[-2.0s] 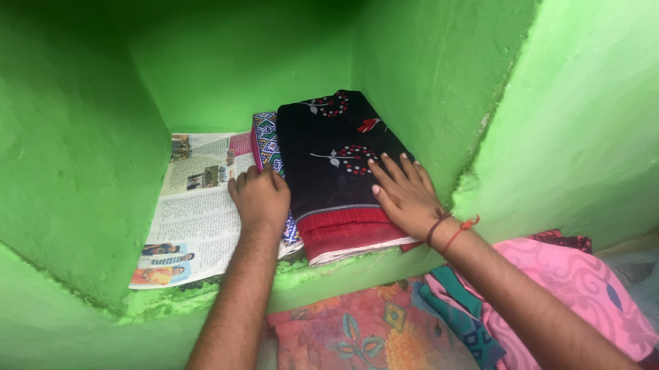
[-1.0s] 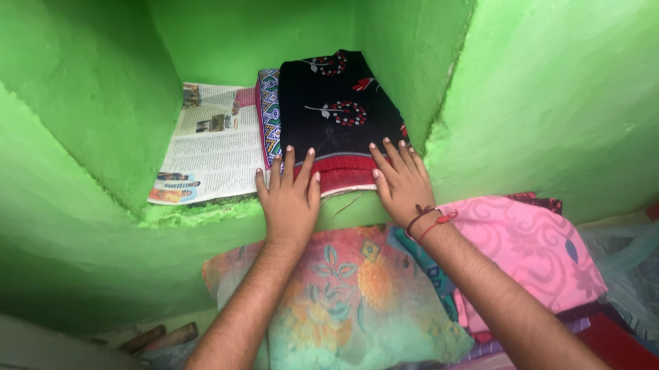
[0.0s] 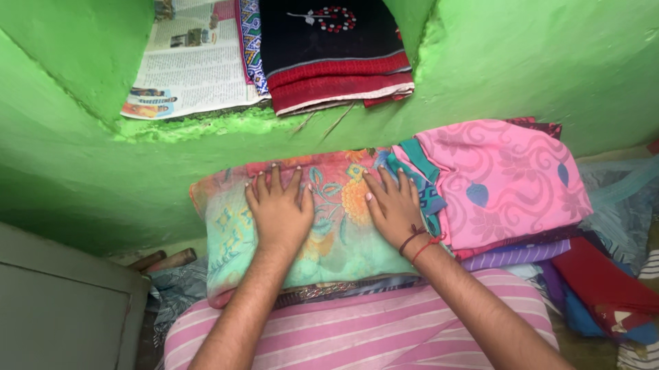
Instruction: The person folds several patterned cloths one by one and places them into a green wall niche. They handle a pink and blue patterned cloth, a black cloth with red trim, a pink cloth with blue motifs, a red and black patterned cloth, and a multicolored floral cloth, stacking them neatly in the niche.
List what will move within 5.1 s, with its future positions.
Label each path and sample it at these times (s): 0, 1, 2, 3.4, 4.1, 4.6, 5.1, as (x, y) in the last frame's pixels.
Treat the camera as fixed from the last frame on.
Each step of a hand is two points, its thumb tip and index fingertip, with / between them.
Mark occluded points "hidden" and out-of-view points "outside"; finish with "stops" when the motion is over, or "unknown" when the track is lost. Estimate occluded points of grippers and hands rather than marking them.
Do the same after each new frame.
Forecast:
pink cloth with blue motifs and teal border: (492, 183) (492, 183) (492, 183) (492, 183) (488, 181) (501, 174) (507, 167)
left hand: (306, 191)/(296, 170) (363, 194)/(368, 171) (413, 202)/(421, 186) (414, 202)/(421, 184) (414, 202)/(421, 185) (442, 224)/(455, 194) (462, 220)/(472, 181)
right hand: (370, 199)/(366, 174) (462, 203)/(460, 184) (532, 227)/(537, 211) (578, 231)/(569, 220) (550, 207)/(534, 196) (536, 201)/(540, 199) (542, 215)/(542, 212)

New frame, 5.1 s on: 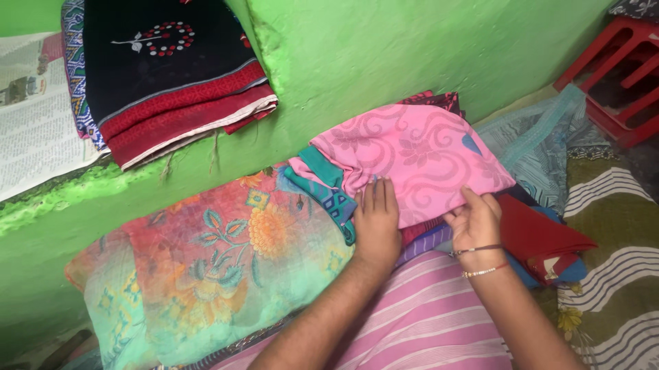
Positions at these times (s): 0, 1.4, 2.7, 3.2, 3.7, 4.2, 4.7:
pink cloth with blue motifs and teal border: (407, 161) (428, 153) (241, 234) (250, 245) (256, 241) (245, 252) (242, 259)
left hand: (391, 218)/(387, 176) (373, 161)/(389, 126) (217, 298)/(231, 255) (207, 248)/(198, 222) (189, 235)/(159, 212) (150, 257)/(146, 225) (141, 322)/(126, 293)
right hand: (466, 188)/(467, 183) (478, 151)/(486, 143) (306, 221)/(307, 204) (317, 223)/(326, 198) (316, 226)/(319, 207) (310, 232)/(313, 216) (310, 207)/(316, 183)

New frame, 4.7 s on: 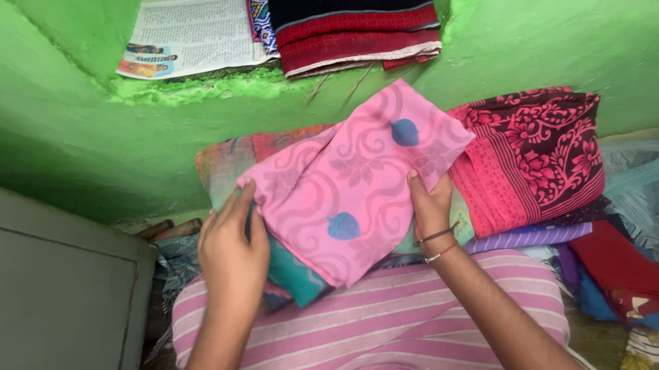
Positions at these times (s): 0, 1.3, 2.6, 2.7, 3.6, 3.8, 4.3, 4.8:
pink cloth with blue motifs and teal border: (345, 193) (350, 203) (330, 192) (334, 194) (333, 192) (333, 190) (336, 197) (334, 199)
left hand: (257, 212)/(251, 183) (332, 165)/(351, 148) (288, 168)/(298, 154) (300, 170)/(309, 153) (300, 161)/(312, 136) (304, 163)/(319, 138) (317, 158)/(324, 149) (305, 153)/(311, 146)
right hand: (411, 170)/(424, 149) (421, 186)/(430, 164) (385, 147)/(385, 129) (385, 148)/(386, 126) (386, 149)/(387, 128) (386, 149)/(387, 129) (386, 147)/(385, 130) (420, 148)/(400, 131)

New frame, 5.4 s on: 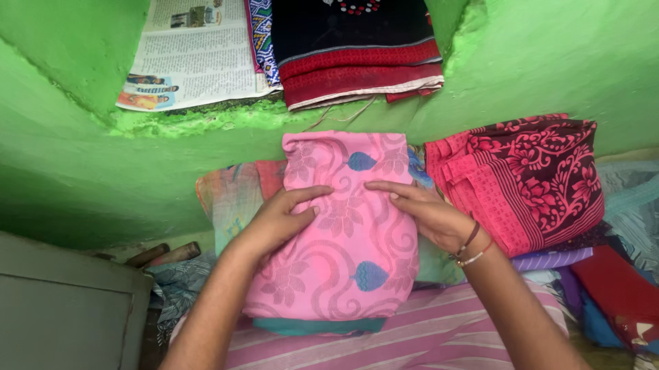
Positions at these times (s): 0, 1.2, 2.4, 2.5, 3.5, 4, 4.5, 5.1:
pink cloth with blue motifs and teal border: (338, 231) (276, 186) (214, 72) (212, 61) (209, 72) (210, 63) (195, 32) (208, 71)
left hand: (318, 212)/(330, 191) (186, 184)/(207, 143) (124, 23)/outside (120, 8)/outside outside (127, 4)/outside outside (189, 64)/(180, 43)
right hand: (389, 198)/(368, 188) (355, 146)/(321, 128) (253, 31)/(261, 26) (251, 27)/(262, 22) (251, 12)/outside outside outside (263, 28)/(249, 13)

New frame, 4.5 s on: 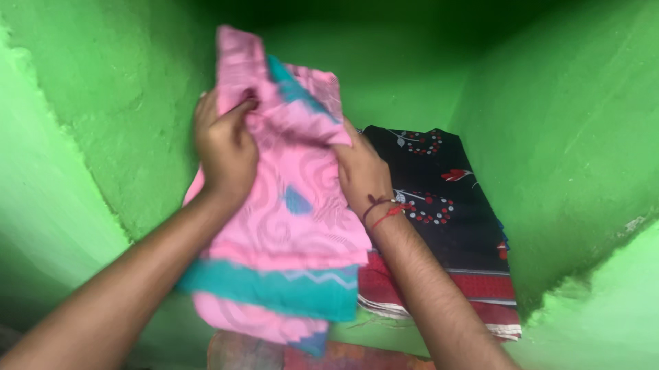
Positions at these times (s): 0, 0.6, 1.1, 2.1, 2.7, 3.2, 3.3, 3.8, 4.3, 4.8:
pink cloth with blue motifs and teal border: (283, 195) (281, 217) (281, 204) stops
left hand: (240, 124)/(251, 106) (267, 210)/(266, 189) (262, 222)/(263, 199) (254, 209)/(243, 199) (255, 275)/(251, 245) outside/(314, 354) outside/(321, 356) outside/(327, 365) outside outside
right hand: (343, 165)/(327, 148) (338, 187)/(330, 173) (336, 184)/(327, 170) (409, 258)/(415, 223) (455, 340)/(453, 298) outside outside outside outside outside

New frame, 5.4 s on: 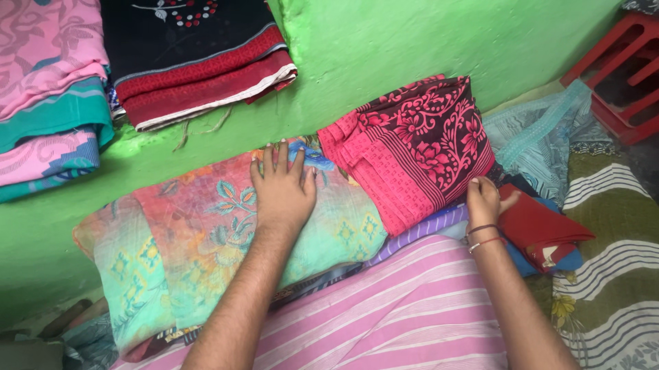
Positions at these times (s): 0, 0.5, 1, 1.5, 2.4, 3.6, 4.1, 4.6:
right hand: (473, 181)/(474, 180) (465, 172)/(476, 172) (469, 173)/(477, 174) (448, 166)/(443, 149) (487, 168)/(466, 161) (461, 152)/(451, 147) (452, 152)/(459, 149) (450, 160)/(459, 134)

